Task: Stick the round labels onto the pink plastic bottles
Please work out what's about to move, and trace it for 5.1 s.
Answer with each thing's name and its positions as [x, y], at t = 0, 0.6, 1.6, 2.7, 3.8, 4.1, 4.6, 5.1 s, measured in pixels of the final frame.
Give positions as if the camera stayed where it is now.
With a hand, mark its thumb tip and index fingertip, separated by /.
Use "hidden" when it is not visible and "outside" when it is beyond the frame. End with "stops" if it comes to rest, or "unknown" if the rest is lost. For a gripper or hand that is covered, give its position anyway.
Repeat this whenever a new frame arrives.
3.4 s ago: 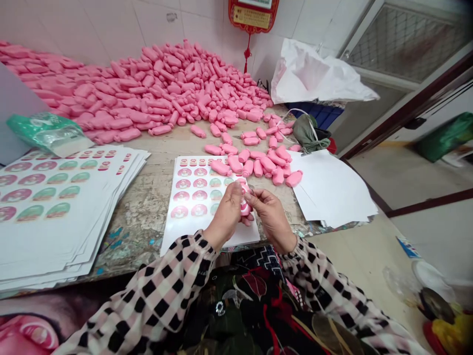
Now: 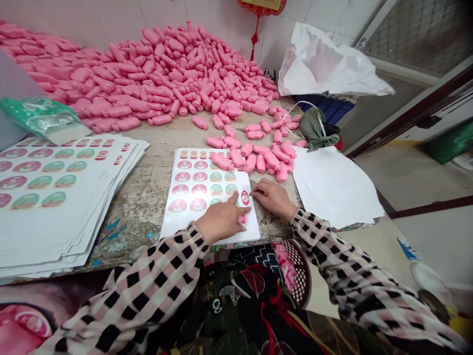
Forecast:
pink plastic bottle: [241, 219] [241, 219] [241, 219] [242, 219] [242, 219] [231, 199] [231, 204] [230, 205]
pink oval label: [245, 197] [245, 197] [245, 197] [245, 197] [247, 190] [255, 185] [233, 205] [231, 206]
small thin metal blade: [251, 193] [252, 193] [252, 196] [252, 195] [254, 188] [262, 184] [240, 202] [238, 203]
left hand: [245, 230]/[250, 209] [245, 230]/[250, 209] [245, 231]/[251, 209] [245, 232]/[251, 209] [246, 231]/[254, 209] [245, 202]/[246, 194] [221, 177]/[243, 188] [221, 177]/[244, 188]
right hand: [253, 193]/[253, 194] [253, 193]/[252, 193] [253, 195]/[254, 196] [251, 195]/[253, 196] [252, 188]/[258, 192] [262, 186]/[267, 190] [243, 202]/[249, 206] [241, 203]/[245, 206]

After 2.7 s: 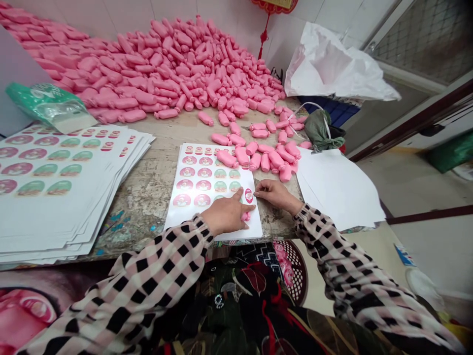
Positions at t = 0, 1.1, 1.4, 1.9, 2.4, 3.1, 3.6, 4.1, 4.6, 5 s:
pink plastic bottle: [245, 216] [247, 216] [237, 195] [237, 200] [236, 201] [238, 201] [243, 205] [259, 209] [277, 239] [300, 265]
pink oval label: [249, 195] [253, 188] [262, 182] [240, 200] [238, 201] [240, 203] [245, 204] [260, 211] [276, 242] [299, 267]
small thin metal blade: [256, 193] [258, 187] [268, 182] [246, 199] [243, 200] [245, 203] [252, 206] hidden hidden hidden
left hand: [247, 229]/[254, 207] [249, 228]/[257, 207] [250, 199]/[250, 192] [228, 174]/[249, 186] [228, 174]/[250, 185] [232, 177]/[252, 188] [256, 216]/[251, 201] [274, 222]/[267, 200] [280, 227]/[283, 219] [285, 256]/[286, 249]
right hand: [255, 194]/[256, 194] [256, 187]/[262, 190] [268, 185]/[272, 189] [249, 200]/[254, 204] [247, 200]/[250, 204] [248, 203]/[251, 207] [256, 207]/[255, 209] [273, 209]/[272, 206] [280, 230]/[274, 232] [299, 260]/[295, 259]

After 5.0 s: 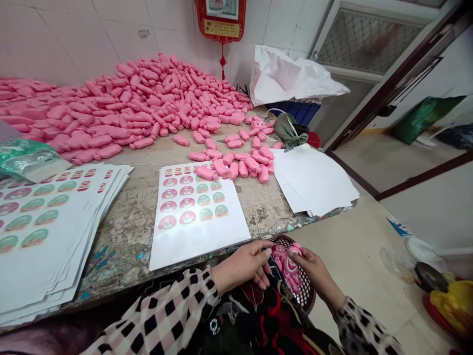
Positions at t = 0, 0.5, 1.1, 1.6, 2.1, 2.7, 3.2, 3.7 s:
pink plastic bottle: [220, 169] [220, 169] [220, 169] [220, 169] [220, 169] [220, 169] [202, 186] [226, 180]
pink plastic bottle: [205, 174] [205, 174] [205, 174] [205, 174] [205, 174] [205, 174] [182, 190] [209, 177]
white sheet of pink and green labels: [198, 212] [198, 212] [198, 212] [198, 212] [187, 213] [186, 219] [145, 242] [58, 246]
left hand: [272, 252]/[274, 246] [235, 225]/[237, 217] unknown
right hand: [290, 253]/[288, 254] [284, 265]/[288, 270] [221, 187]/[217, 182] [211, 198]/[206, 188] [217, 251]/[206, 242] [201, 252]/[190, 242] [193, 203]/[185, 194] [213, 191]/[209, 181]

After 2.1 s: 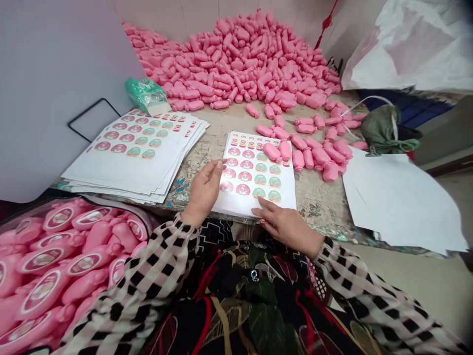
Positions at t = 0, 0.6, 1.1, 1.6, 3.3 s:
pink plastic bottle: [285, 150] [285, 150] [263, 159] [286, 161] [287, 157]
pink plastic bottle: [272, 152] [272, 152] [247, 156] [273, 153] [273, 152]
white sheet of pink and green labels: [255, 176] [250, 181] [217, 185] [163, 163] [143, 130]
left hand: [221, 167]/[225, 162] [228, 192]/[225, 182] [189, 184]/[187, 175] [121, 171]/[120, 162] unknown
right hand: [264, 219]/[255, 208] [254, 214]/[245, 202] [253, 171]/[247, 160] [272, 167]/[270, 156] [272, 167]/[272, 156]

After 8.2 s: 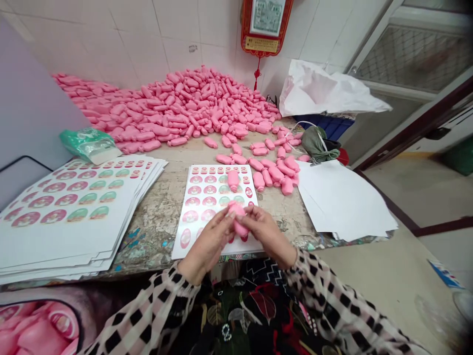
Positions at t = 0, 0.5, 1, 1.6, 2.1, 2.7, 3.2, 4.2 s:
pink plastic bottle: [238, 220] [238, 201] [242, 200] [242, 206] stops
pink oval label: [248, 192] [248, 192] [248, 192] [248, 192] [248, 192] [248, 192] [248, 192] [255, 185]
left hand: [235, 216]/[234, 209] [248, 205]/[244, 203] [245, 203]/[245, 201] [247, 211]/[250, 197] [248, 211]/[250, 197] [247, 211]/[251, 197] [248, 215]/[254, 201] [250, 212]/[253, 197]
right hand: [239, 216]/[239, 215] [260, 192]/[258, 193] [257, 188]/[256, 190] [256, 188]/[255, 190] [255, 190]/[254, 192] [253, 188]/[255, 190] [251, 188]/[254, 189] [261, 180]/[264, 183]

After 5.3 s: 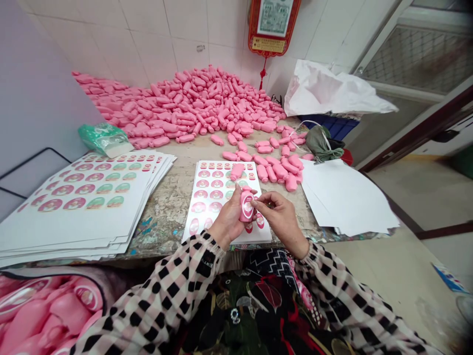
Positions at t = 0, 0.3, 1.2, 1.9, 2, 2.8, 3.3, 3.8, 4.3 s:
pink plastic bottle: [247, 204] [247, 204] [251, 209] [287, 239] [294, 249] hidden hidden hidden hidden
pink plastic bottle: [236, 172] [236, 172] [236, 172] [236, 172] [236, 172] [238, 171] [265, 197] [271, 217] [241, 201]
pink oval label: [248, 205] [249, 205] [252, 208] [285, 244] [295, 254] hidden hidden hidden hidden
small thin metal blade: [253, 202] [253, 202] [262, 199] hidden hidden hidden hidden hidden [269, 204]
left hand: [237, 184]/[255, 193] [238, 183]/[256, 193] [263, 222]/[262, 201] [298, 267]/[291, 231] [305, 280]/[297, 237] [239, 176]/[236, 169] [255, 201]/[261, 192] [263, 218]/[262, 198] [254, 201]/[250, 201]
right hand: [255, 202]/[256, 204] [255, 202]/[257, 203] [267, 201]/[268, 200] [288, 234]/[285, 229] [299, 241]/[295, 237] [321, 281]/[321, 279] [294, 218]/[290, 211] [280, 214]/[282, 212] [271, 204]/[267, 207]

